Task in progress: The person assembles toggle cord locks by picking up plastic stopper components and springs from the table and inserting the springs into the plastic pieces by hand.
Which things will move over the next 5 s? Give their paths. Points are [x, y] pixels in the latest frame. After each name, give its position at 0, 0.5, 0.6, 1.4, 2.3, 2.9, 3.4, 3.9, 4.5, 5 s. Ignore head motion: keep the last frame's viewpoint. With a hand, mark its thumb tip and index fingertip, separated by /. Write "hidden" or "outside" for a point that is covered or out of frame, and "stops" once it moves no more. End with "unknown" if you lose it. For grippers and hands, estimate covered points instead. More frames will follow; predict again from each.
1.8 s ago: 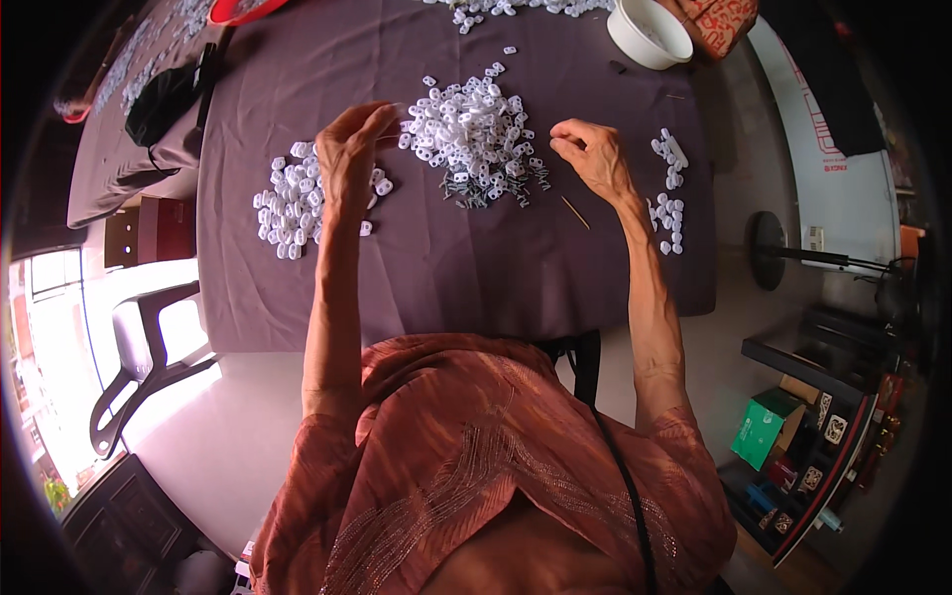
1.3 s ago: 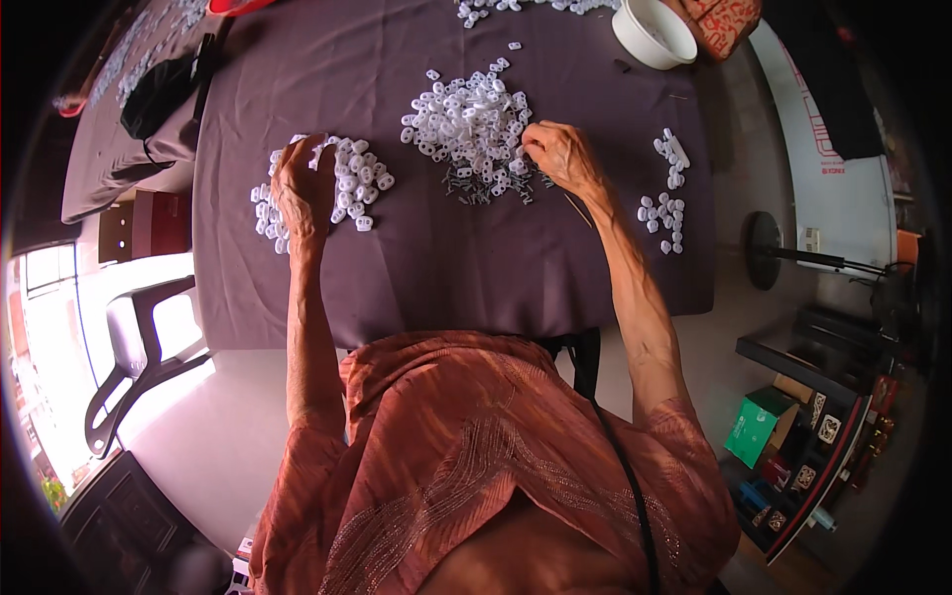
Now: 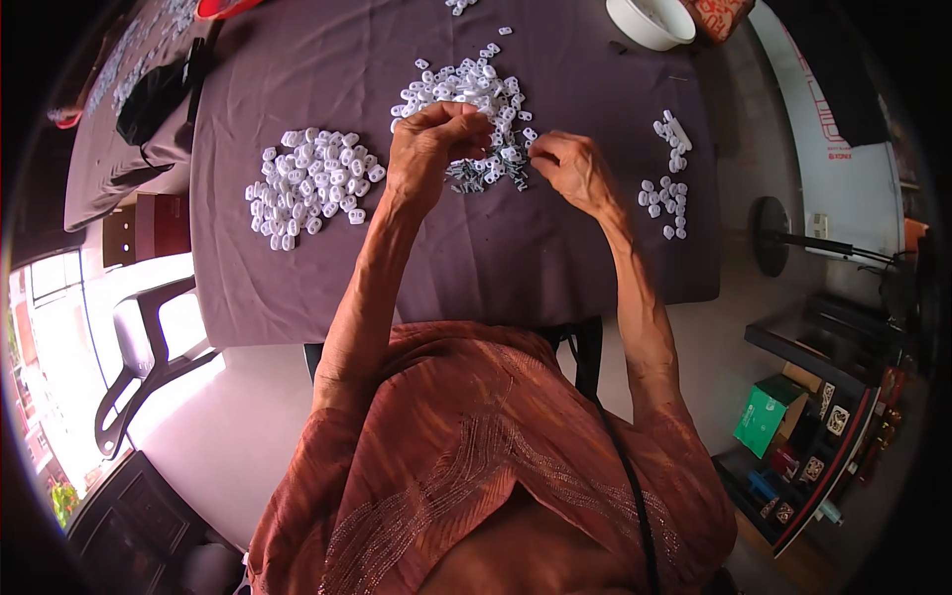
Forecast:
white plastic cord lock plunger: [496, 114] [480, 116] [485, 115] [541, 79] [556, 89] [558, 86] [457, 44] [425, 45] [347, 49] [339, 57]
small metal spring: hidden hidden hidden [559, 89] [568, 93] [515, 63] [473, 44] [440, 40] [358, 40] [348, 49]
left hand: [475, 112]/[478, 116] [469, 118]/[472, 117] [476, 119]/[480, 115] [536, 82]/[543, 81] [549, 96]/[553, 88] [552, 93]/[554, 86] [450, 49]/[461, 40] [412, 50]/[429, 39] [338, 59]/[352, 45] [333, 63]/[341, 54]
right hand: [537, 156]/[536, 151] [529, 165]/[532, 167] [536, 160]/[540, 162] [574, 95]/[577, 81] [584, 100]/[582, 86] [581, 89]/[571, 70] [534, 93]/[531, 85] [501, 144]/[497, 136] [458, 150]/[440, 117] [449, 119]/[441, 100]

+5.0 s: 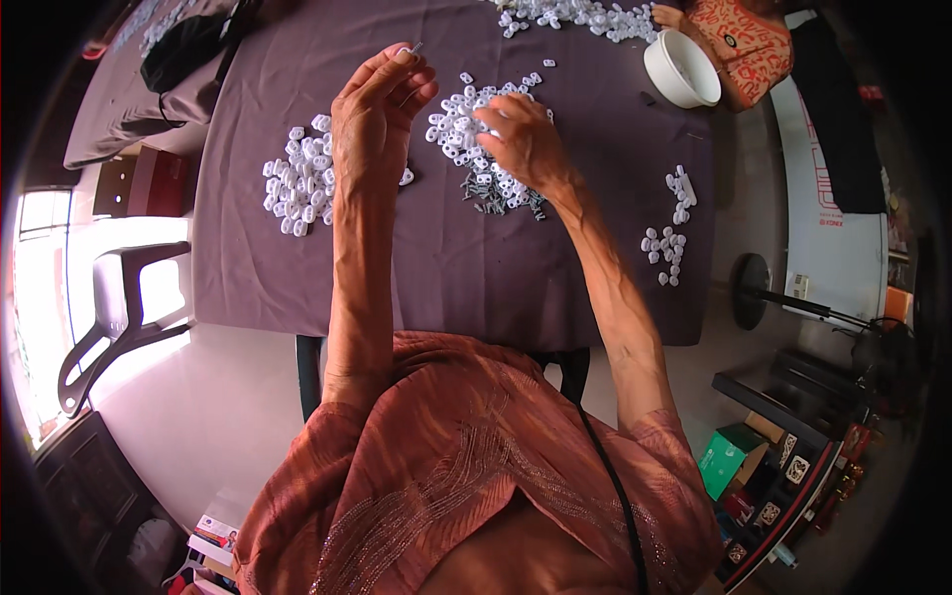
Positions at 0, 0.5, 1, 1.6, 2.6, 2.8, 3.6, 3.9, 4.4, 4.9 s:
white plastic cord lock plunger: [405, 52] [419, 56] [456, 62] [544, 101] [592, 105] [591, 107] [600, 118] stops
small metal spring: [416, 46] [433, 53] [468, 62] [558, 102] [609, 107] [608, 108] [617, 120] [616, 120] [612, 120] hidden
white oval cord lock housing: hidden hidden hidden [586, 115] [622, 114] [621, 120] [637, 114] [634, 113] [624, 113] [614, 119]
left hand: [399, 56]/[407, 49] [416, 59]/[424, 56] [452, 65]/[458, 64] [546, 103]/[549, 104] [592, 109]/[598, 106] [593, 110]/[595, 106] [603, 125]/[601, 119] stops
right hand: [483, 138]/[479, 118] [473, 152]/[474, 139] [530, 156]/[536, 144] [600, 117]/[587, 104] [643, 122]/[639, 99] [632, 126]/[631, 110] [648, 126]/[642, 94] [642, 125]/[638, 91] [636, 125]/[631, 93] [629, 128]/[620, 102]

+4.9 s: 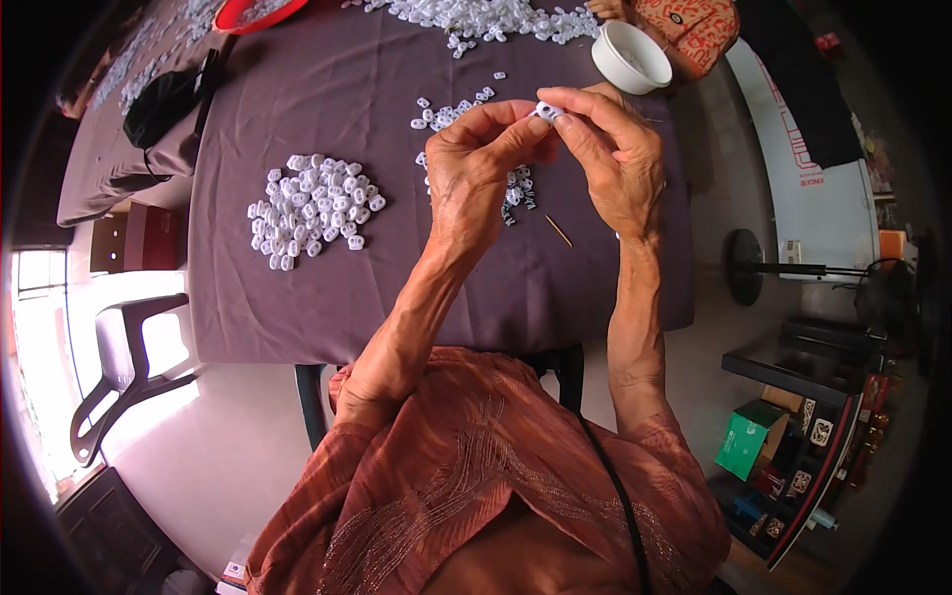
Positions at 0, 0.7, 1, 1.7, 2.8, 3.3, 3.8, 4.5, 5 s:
white plastic cord lock plunger: [534, 115] [534, 125] [538, 135] [540, 142] [533, 144] [533, 146] [534, 148] hidden hidden
white oval cord lock housing: [547, 112] [544, 120] [545, 125] [547, 135] [540, 138] [540, 143] [540, 147] [544, 150] [549, 151]
left hand: [538, 121]/[537, 112] [527, 119]/[536, 123] [517, 110]/[533, 121] [530, 120]/[538, 134] [519, 122]/[526, 140] [527, 128]/[534, 141] [527, 133]/[532, 145] [531, 136]/[537, 144] [535, 136]/[541, 145]
right hand: [563, 117]/[549, 95] [542, 137]/[545, 106] [546, 143]/[545, 107] [535, 146]/[546, 125] [533, 149]/[549, 138] [538, 152]/[541, 132] [536, 157]/[544, 143] [540, 158]/[548, 142] [546, 160]/[553, 146]

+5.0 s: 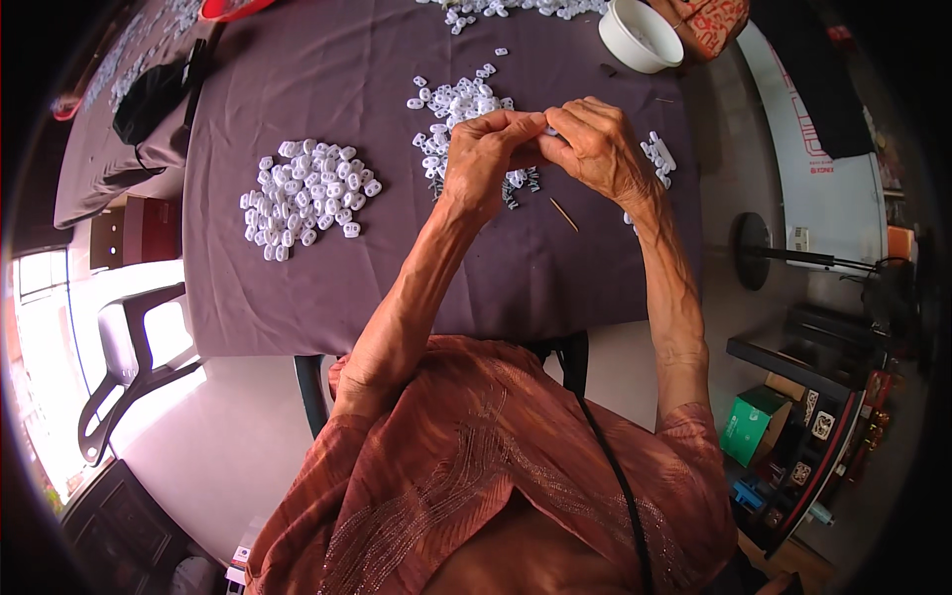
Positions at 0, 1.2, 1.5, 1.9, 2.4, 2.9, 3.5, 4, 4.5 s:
white oval cord lock housing: [552, 131] [555, 124] [548, 119] [482, 93] [289, 177] hidden hidden hidden hidden
white plastic cord lock plunger: hidden hidden hidden hidden hidden [509, 170] [518, 167] [514, 150] hidden
left hand: [537, 116]/[544, 125] [534, 113]/[545, 120] [532, 108]/[542, 115] [474, 89]/[480, 88] [291, 184]/[283, 167] [475, 216]/[480, 202] [510, 169]/[512, 171] [503, 150]/[513, 153] [492, 136]/[501, 141]
right hand: [549, 140]/[557, 126] [551, 134]/[557, 116] [559, 114]/[562, 110] [548, 112]/[543, 112] [542, 182]/[541, 177] [521, 176]/[522, 171] [529, 173]/[529, 167] [525, 154]/[526, 151] [541, 158]/[540, 148]

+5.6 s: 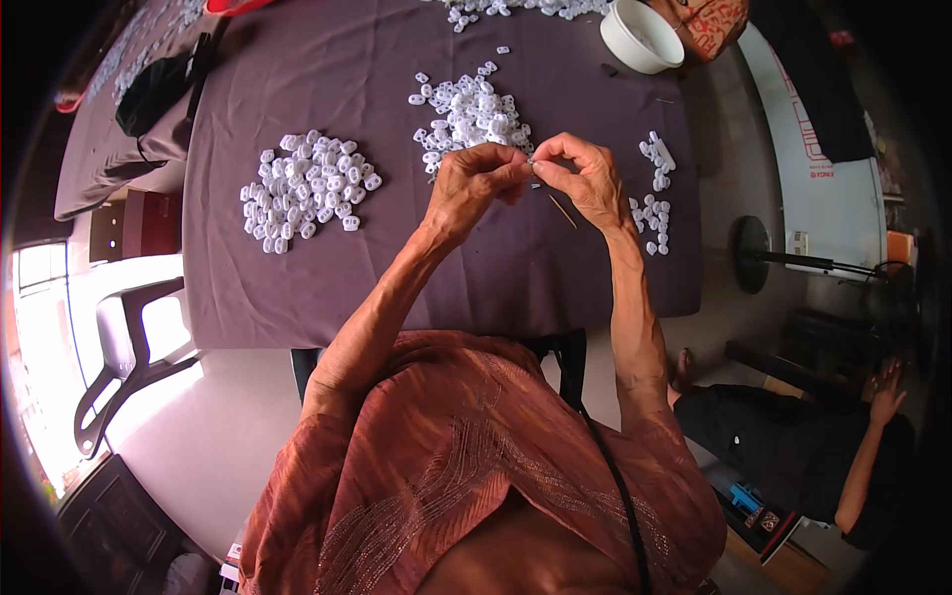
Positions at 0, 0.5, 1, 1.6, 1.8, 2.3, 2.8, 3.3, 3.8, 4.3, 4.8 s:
small metal spring: [530, 161] [528, 145] [525, 128] [529, 130] [526, 131] [523, 132] [525, 133] [525, 131] [526, 128] [527, 125] [557, 109]
left hand: [521, 166]/[523, 166] [514, 128]/[516, 131] [519, 135]/[520, 135] [521, 136]/[523, 139] [516, 136]/[518, 138] [518, 141]/[516, 142] [522, 144]/[520, 144] [518, 141]/[516, 142] [505, 143]/[503, 145] [523, 135]/[522, 136] [538, 107]/[539, 100]
right hand: [539, 168]/[538, 163] [549, 119]/[544, 122] [533, 128]/[533, 129] [538, 133]/[533, 131] [535, 135]/[531, 131] [532, 136]/[530, 138] [532, 134]/[529, 136] [540, 129]/[534, 133] [535, 143]/[535, 141] [536, 130]/[529, 122] [574, 104]/[567, 101]

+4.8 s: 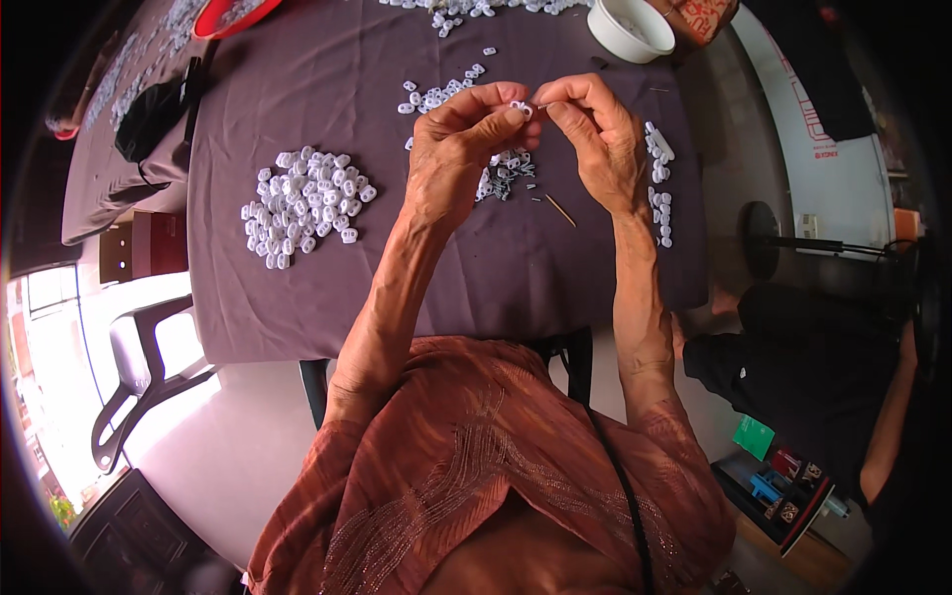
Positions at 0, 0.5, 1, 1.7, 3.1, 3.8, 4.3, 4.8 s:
white plastic cord lock plunger: [521, 109] [532, 115] [535, 117] [508, 99] [483, 99] [515, 81] [504, 87] [511, 88]
small metal spring: [538, 107] [545, 111] [545, 117] hidden [497, 98] [537, 78] [524, 81] [526, 84]
white oval cord lock housing: hidden hidden hidden hidden [530, 106] [559, 65] [543, 67] [538, 70]
left hand: [518, 107]/[520, 99] [529, 119]/[530, 108] [533, 122]/[534, 111] [503, 104]/[508, 100] [481, 101]/[484, 91] [523, 86]/[525, 77] [510, 91]/[512, 82] [518, 92]/[515, 83]
right hand: [555, 100]/[548, 97] [557, 104]/[553, 103] [553, 110]/[550, 103] [531, 95]/[531, 93] [543, 104]/[529, 96] [576, 70]/[565, 46] [558, 68]/[551, 48] [555, 75]/[545, 52]

